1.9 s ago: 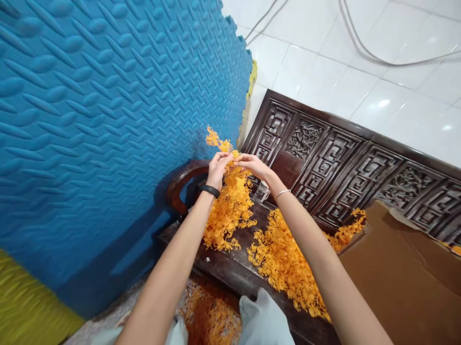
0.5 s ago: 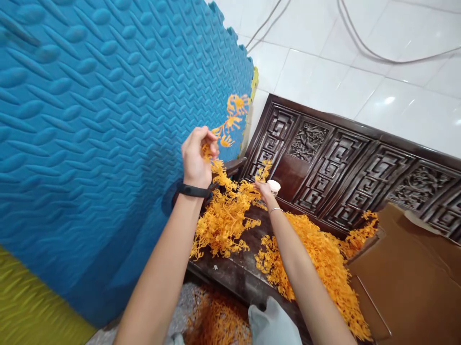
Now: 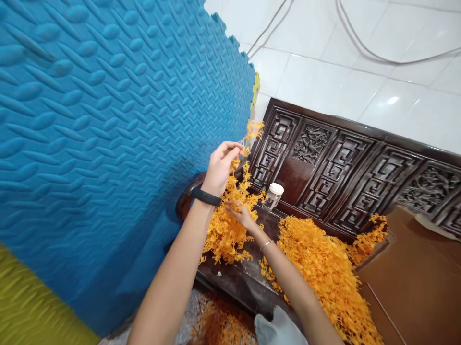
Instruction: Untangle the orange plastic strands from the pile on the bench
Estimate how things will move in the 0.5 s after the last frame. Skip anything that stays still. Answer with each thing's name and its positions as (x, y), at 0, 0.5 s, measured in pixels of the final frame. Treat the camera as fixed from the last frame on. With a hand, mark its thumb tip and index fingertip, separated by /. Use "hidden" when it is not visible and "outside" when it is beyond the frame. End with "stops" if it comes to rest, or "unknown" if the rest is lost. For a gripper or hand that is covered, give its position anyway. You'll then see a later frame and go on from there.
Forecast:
orange plastic strand: (239, 155) (237, 139)
left hand: (239, 148)/(242, 148) (235, 140)/(239, 138)
right hand: (226, 208)/(224, 203) (236, 210)/(237, 207)

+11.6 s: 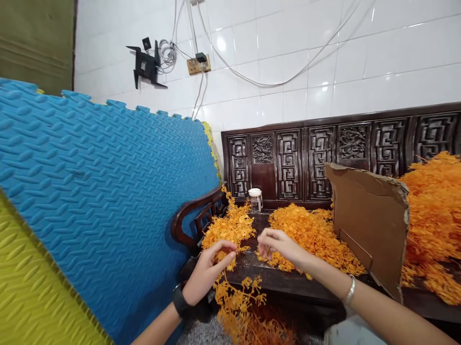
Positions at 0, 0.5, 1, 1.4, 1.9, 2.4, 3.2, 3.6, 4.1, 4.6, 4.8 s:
orange plastic strand: (230, 287) (246, 275) (237, 298) (241, 285) (251, 285) (253, 282) (262, 270) (250, 272) (238, 270) (244, 265) (245, 262)
left hand: (234, 252)/(236, 252) (246, 254)/(249, 234) (254, 256)/(251, 264) (250, 240)/(247, 257) (259, 235)/(256, 253) (264, 256)/(254, 271) (261, 267)/(258, 280) (252, 259)/(254, 273) (249, 248)/(252, 258) (254, 249)/(248, 264) (252, 244)/(246, 259)
right hand: (254, 235)/(261, 246) (257, 230)/(259, 238) (256, 249)/(257, 253) (258, 233)/(261, 244) (267, 226)/(266, 236) (327, 185)/(325, 187) (301, 200)/(301, 201) (300, 202)/(300, 204) (272, 213)/(271, 214) (258, 241)/(262, 242) (255, 236)/(261, 240)

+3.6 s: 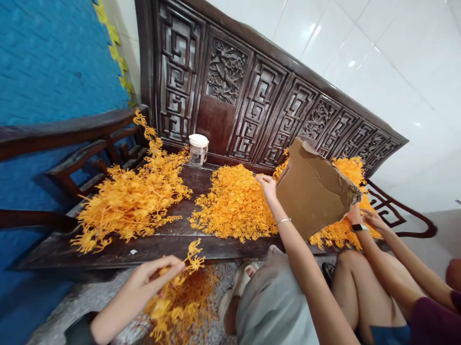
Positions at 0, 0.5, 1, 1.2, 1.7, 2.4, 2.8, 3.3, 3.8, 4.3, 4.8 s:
orange plastic strand: (179, 283) (158, 292) (171, 285) (173, 280) (185, 287) (184, 289) (176, 274) (164, 287) (159, 290) (155, 295) (164, 288)
left hand: (186, 265)/(186, 276) (184, 255)/(185, 261) (191, 257)/(178, 275) (190, 251)/(176, 269) (201, 280)/(182, 298) (202, 266)/(191, 285) (196, 252)/(182, 271) (187, 253)/(182, 265) (186, 260)/(175, 276) (176, 276)/(159, 297) (181, 259)/(169, 277)
right hand: (257, 178)/(255, 180) (229, 198)/(226, 198) (200, 245)/(207, 241) (197, 233)/(205, 236) (262, 174)/(262, 177) (252, 180)/(255, 178) (260, 179)/(261, 176) (193, 247)/(199, 246) (200, 255)/(201, 257) (253, 198)/(251, 199) (248, 204)/(246, 204)

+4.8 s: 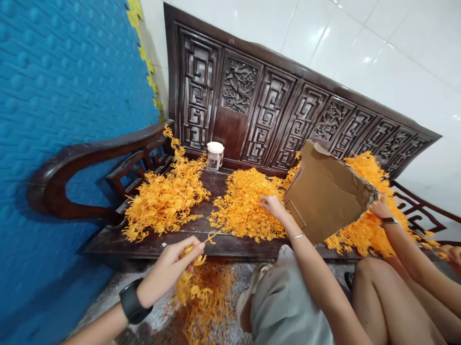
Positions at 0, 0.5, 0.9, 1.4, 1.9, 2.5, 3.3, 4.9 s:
orange plastic strand: (193, 270) (194, 269) (193, 269) (182, 285) (162, 288) (206, 266) (197, 262) (208, 293)
left hand: (206, 247)/(197, 262) (206, 245)/(207, 247) (208, 241)/(203, 248) (214, 262)/(206, 274) (189, 258)/(182, 266) (207, 233)/(203, 241) (204, 237)/(211, 235) unknown
right hand: (262, 204)/(260, 204) (236, 211)/(236, 212) (201, 257)/(205, 258) (219, 277)/(226, 273) (265, 203)/(263, 206) (254, 207)/(253, 205) (217, 251)/(215, 246) (235, 309)/(256, 291)

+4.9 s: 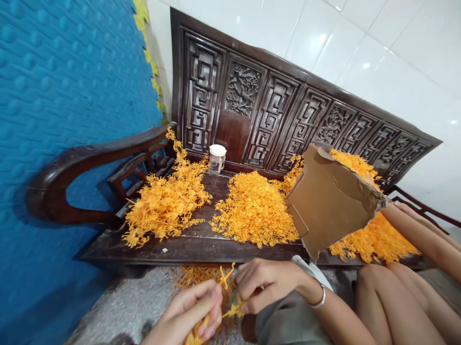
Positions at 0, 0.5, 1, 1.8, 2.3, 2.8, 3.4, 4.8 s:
orange plastic strand: (215, 305) (205, 309) (203, 305) (199, 301) (192, 291) (195, 303) (202, 298) outside
right hand: (244, 323)/(264, 302) (232, 286)/(252, 287) outside (264, 204)/(267, 216) (272, 179)/(268, 183) (233, 200)/(222, 215) (212, 268)/(217, 259) (257, 341)/(267, 343)

